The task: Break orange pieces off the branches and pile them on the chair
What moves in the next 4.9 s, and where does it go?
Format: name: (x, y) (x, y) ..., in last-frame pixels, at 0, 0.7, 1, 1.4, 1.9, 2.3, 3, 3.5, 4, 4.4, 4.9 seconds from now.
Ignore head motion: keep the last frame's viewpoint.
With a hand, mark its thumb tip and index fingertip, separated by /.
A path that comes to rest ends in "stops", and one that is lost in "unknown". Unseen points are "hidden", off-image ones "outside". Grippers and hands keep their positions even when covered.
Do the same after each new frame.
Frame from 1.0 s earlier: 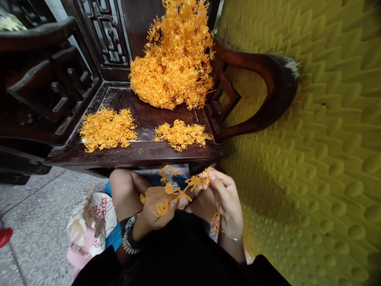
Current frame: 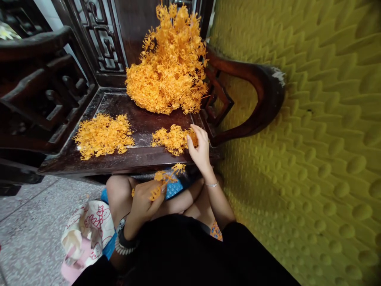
orange plastic branch: (163, 181) (177, 179) (174, 176) (157, 182) (153, 185) (153, 189) (176, 186) (181, 204) (184, 202) (186, 195) (187, 187)
small orange floret: hidden (192, 160) (188, 154) (202, 138) (196, 134) (197, 133) hidden hidden hidden hidden hidden
small bunch of orange florets: hidden hidden hidden hidden hidden hidden hidden (175, 190) (157, 193) (170, 180) (180, 182)
left hand: (164, 187)/(162, 199) (170, 188)/(169, 200) (167, 185)/(168, 197) (155, 193)/(155, 207) (152, 189)/(158, 203) (151, 179)/(161, 194) (162, 181)/(165, 172) (173, 186)/(171, 201) (157, 190)/(159, 201) (170, 178)/(173, 185) (177, 179)/(180, 186)
right hand: (188, 137)/(187, 129) (197, 153)/(196, 166) (190, 146)/(191, 159) (204, 131)/(204, 142) (188, 132)/(196, 141) (191, 129)/(195, 136) (176, 167)/(176, 180) (184, 180)/(188, 196) (199, 171)/(194, 185) (194, 169)/(188, 177) (189, 168)/(186, 173)

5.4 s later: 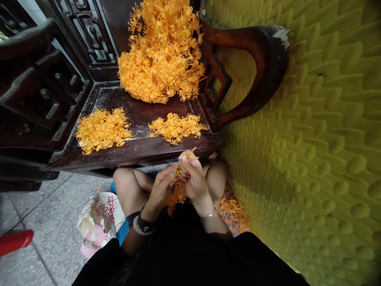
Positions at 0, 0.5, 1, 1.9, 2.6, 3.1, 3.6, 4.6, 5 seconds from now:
orange plastic branch: (179, 184) (180, 184) (199, 164) (205, 155) (188, 172) (178, 185) (179, 183) (179, 190) (190, 158)
small bunch of orange florets: (176, 172) (175, 166) (174, 117) hidden hidden hidden hidden hidden hidden
small orange floret: hidden hidden hidden hidden hidden hidden (163, 161) (120, 128) (171, 118)
left hand: (176, 170)/(183, 174) (166, 157)/(169, 169) (179, 122)/(181, 118) (185, 124)/(187, 115) (181, 157)/(182, 164) (177, 168)/(178, 179) (156, 153)/(162, 166) (116, 123)/(121, 142) (174, 117)/(168, 119)
right hand: (183, 156)/(183, 162) (194, 143)/(192, 150) (220, 135)/(213, 136) (239, 127)/(231, 130) (184, 151)/(185, 158) (184, 159)/(190, 172) (197, 148)/(196, 163) (183, 181)/(186, 186) (204, 148)/(198, 151)

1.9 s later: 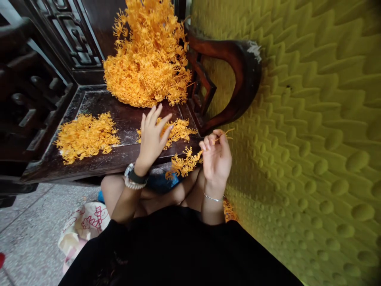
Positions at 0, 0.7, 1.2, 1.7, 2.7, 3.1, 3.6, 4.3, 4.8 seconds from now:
orange plastic branch: (192, 160) (176, 178) (165, 192) (166, 190) (167, 197) (178, 163) (181, 161) (184, 193) (180, 201)
small orange floret: hidden hidden hidden (149, 169) (102, 137) (159, 123) (158, 124) hidden hidden
left hand: (172, 130)/(174, 121) (168, 164)/(170, 170) (164, 176)/(166, 186) (142, 161)/(149, 173) (98, 132)/(104, 151) (162, 123)/(156, 124) (161, 122)/(158, 126) (179, 187)/(186, 172) (158, 180)/(165, 179)
right hand: (221, 133)/(215, 135) (171, 157)/(172, 164) (170, 166)/(177, 179) (182, 154)/(182, 169) (170, 188)/(174, 192) (191, 154)/(185, 157) (197, 148)/(186, 149) (208, 154)/(192, 162) (210, 178)/(190, 188)

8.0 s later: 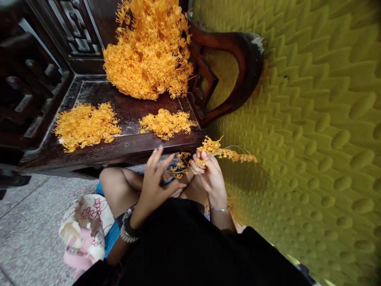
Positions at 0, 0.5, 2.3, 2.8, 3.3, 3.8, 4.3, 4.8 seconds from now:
orange plastic branch: (207, 155) (216, 148) (225, 152) (221, 151) (216, 152) (205, 148) (181, 155) (171, 160)
left hand: (182, 182)/(176, 162) (147, 173)/(150, 174) unknown
right hand: (201, 150)/(199, 158) (214, 140)/(213, 151) (230, 144)/(229, 145) (222, 145)/(223, 154) (217, 145)/(218, 153) (201, 145)/(201, 151) (176, 161)/(180, 172) (169, 165)/(177, 178)

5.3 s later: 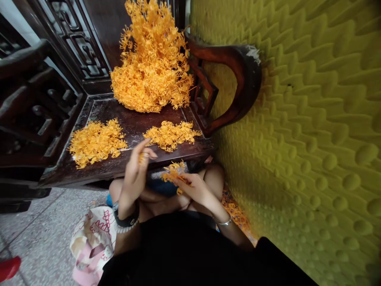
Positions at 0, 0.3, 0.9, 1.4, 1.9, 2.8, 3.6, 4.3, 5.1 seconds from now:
orange plastic branch: (176, 175) (175, 175) (174, 177) (180, 176) (175, 176) (175, 175) (162, 187) (194, 175) (208, 163)
small bunch of orange florets: (142, 158) (161, 163) (143, 165) (148, 168) (162, 163) (159, 168) (146, 164) (173, 127) hidden
left hand: (145, 155)/(151, 143) (169, 165)/(167, 164) (139, 158)/(135, 171) (155, 166)/(154, 170) (159, 160)/(160, 171) (168, 169)/(165, 171) (142, 158)/(140, 181) (177, 127)/(172, 126) (189, 159)/(192, 147)
right hand: (173, 178)/(179, 189) (173, 175)/(173, 184) (181, 176)/(183, 188) (183, 172)/(185, 183) (174, 175)/(177, 191) (171, 177)/(175, 192) (162, 194)/(167, 213) (199, 170)/(193, 180) (215, 158)/(210, 166)

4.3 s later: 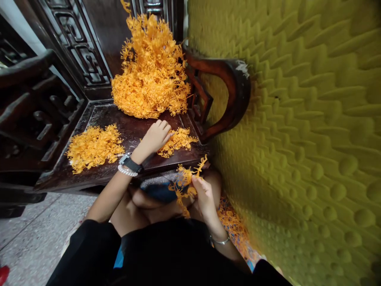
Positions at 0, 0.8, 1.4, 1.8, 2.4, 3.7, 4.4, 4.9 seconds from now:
orange plastic branch: (188, 181) (202, 169) (191, 174) (185, 179) (198, 171) (204, 186) (234, 186) (215, 176)
left hand: (173, 133)/(169, 132) (184, 165)/(188, 153) (187, 168)/(183, 183) (177, 168)/(178, 191) (161, 131)/(156, 146) (195, 196)/(186, 205) unknown
right hand: (193, 177)/(187, 187) (209, 165)/(204, 172) (189, 174)/(188, 188) (194, 174)/(190, 198) (210, 163)/(203, 181) (199, 187)/(204, 175) (236, 177)/(238, 172) (208, 172)/(208, 168)

